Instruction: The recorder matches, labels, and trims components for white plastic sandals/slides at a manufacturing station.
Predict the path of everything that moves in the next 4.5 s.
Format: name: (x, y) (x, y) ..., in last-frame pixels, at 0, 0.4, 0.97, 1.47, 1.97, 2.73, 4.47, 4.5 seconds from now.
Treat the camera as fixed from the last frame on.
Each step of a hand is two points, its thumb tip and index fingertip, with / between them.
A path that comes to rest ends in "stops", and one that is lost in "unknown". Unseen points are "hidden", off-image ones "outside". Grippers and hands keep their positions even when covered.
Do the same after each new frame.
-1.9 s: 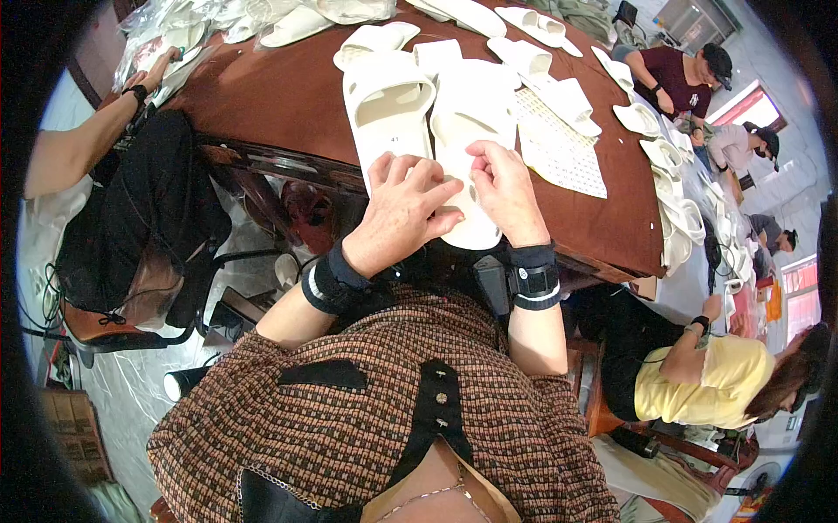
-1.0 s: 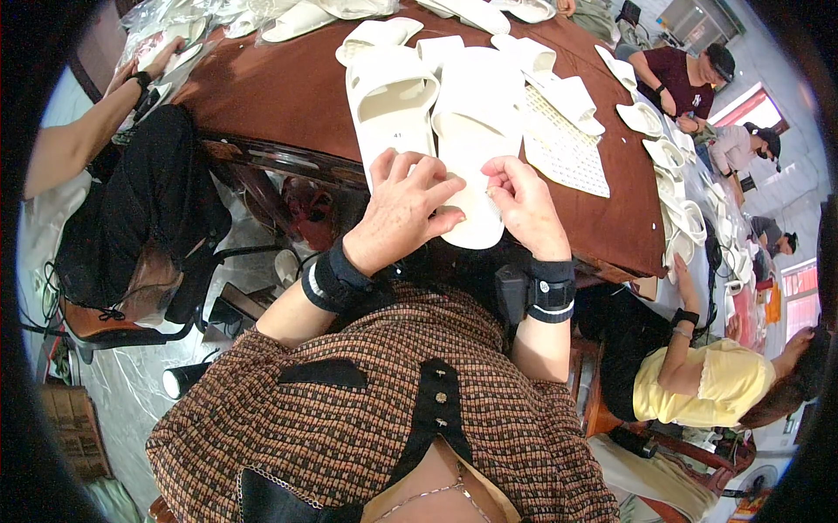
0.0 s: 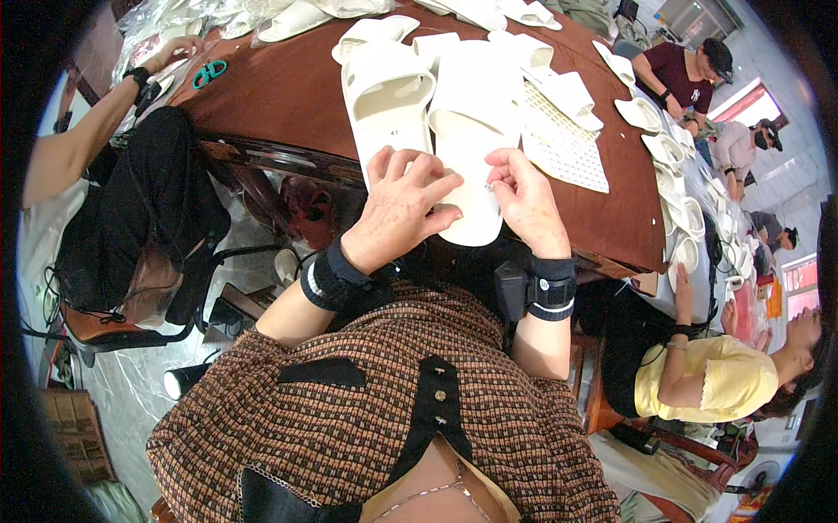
left hand: (453, 214)/(457, 184) (452, 213)/(459, 181) (451, 215)/(478, 189) (452, 214)/(478, 188) (453, 213)/(477, 188) (452, 213)/(478, 189) stops
right hand: (498, 183)/(489, 161) (493, 181)/(487, 167) (490, 185)/(484, 166) (494, 183)/(495, 158) (489, 177)/(500, 157) (499, 182)/(501, 161) (455, 242)/(449, 235) (456, 243)/(450, 236)

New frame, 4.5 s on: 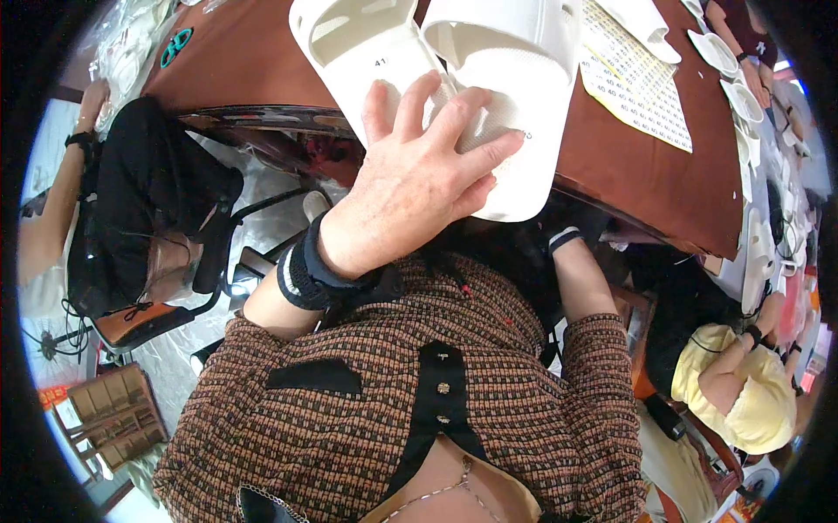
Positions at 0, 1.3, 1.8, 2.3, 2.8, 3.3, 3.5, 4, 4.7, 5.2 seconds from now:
white slide sandal: (371, 46) (371, 46) (369, 42) (354, 52) (334, 52) stops
round size 43 sticker: hidden (523, 229) (528, 265) (432, 149) (429, 153) (445, 144) (432, 156) stops
left hand: (475, 178)/(515, 143) (449, 134)/(482, 97) (429, 137)/(454, 100) (476, 168)/(518, 121) (486, 170)/(513, 123) (481, 165)/(510, 121) (481, 161)/(509, 117) (473, 149)/(498, 106) (479, 167)/(506, 123) (480, 164)/(505, 118)
right hand: (496, 183)/(490, 173) (536, 239)/(520, 226) (558, 274)/(521, 248) (469, 242)/(450, 134) (479, 229)/(429, 153) (480, 234)/(432, 171) (477, 221)/(433, 154) (478, 218)/(433, 145) (482, 235)/(433, 168) (483, 233)/(435, 166)

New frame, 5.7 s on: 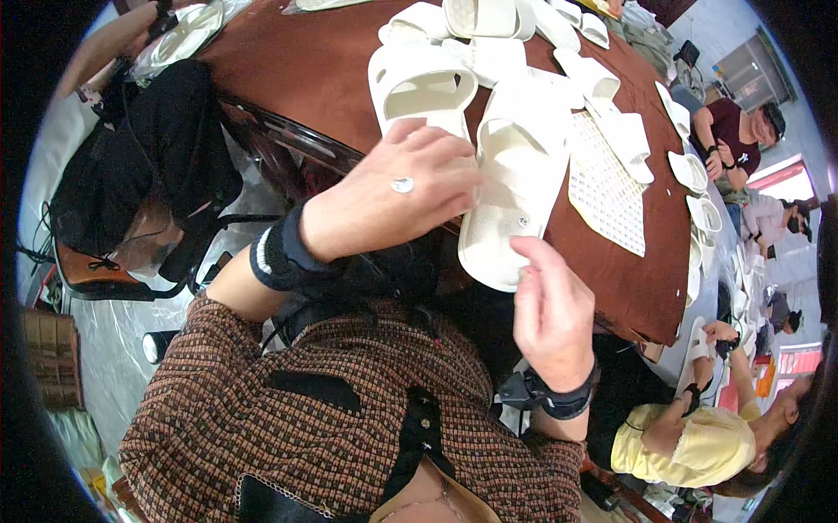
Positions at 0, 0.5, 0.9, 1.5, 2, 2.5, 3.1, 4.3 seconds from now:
white slide sandal: (423, 107) (436, 123) (436, 123) (429, 81) (548, 92) (583, 79) (583, 109) (615, 150)
white slide sandal: (520, 167) (520, 167) (535, 173) (646, 189) (646, 202) (604, 239) (641, 233) (622, 235)
small round size sticker: (522, 221) (522, 221) (517, 231) (587, 212) (596, 198) (543, 189) hidden hidden
round size 43 sticker: (402, 186) hidden hidden hidden (431, 205) (443, 189) (463, 232) hidden
left hand: (456, 201)/(477, 175) (399, 172)/(396, 178) (423, 184)/(433, 189) (421, 186)/(433, 168) (518, 228)/(520, 203) (522, 202)/(527, 175) (531, 253)/(538, 224) (531, 257)/(540, 240)
right hand: (525, 276)/(520, 242) (576, 156)/(591, 117) (539, 128)/(550, 101) (699, 206)/(692, 201) (680, 253)/(668, 253) (620, 296)/(603, 283) (623, 274)/(604, 240) (597, 290)/(586, 250)

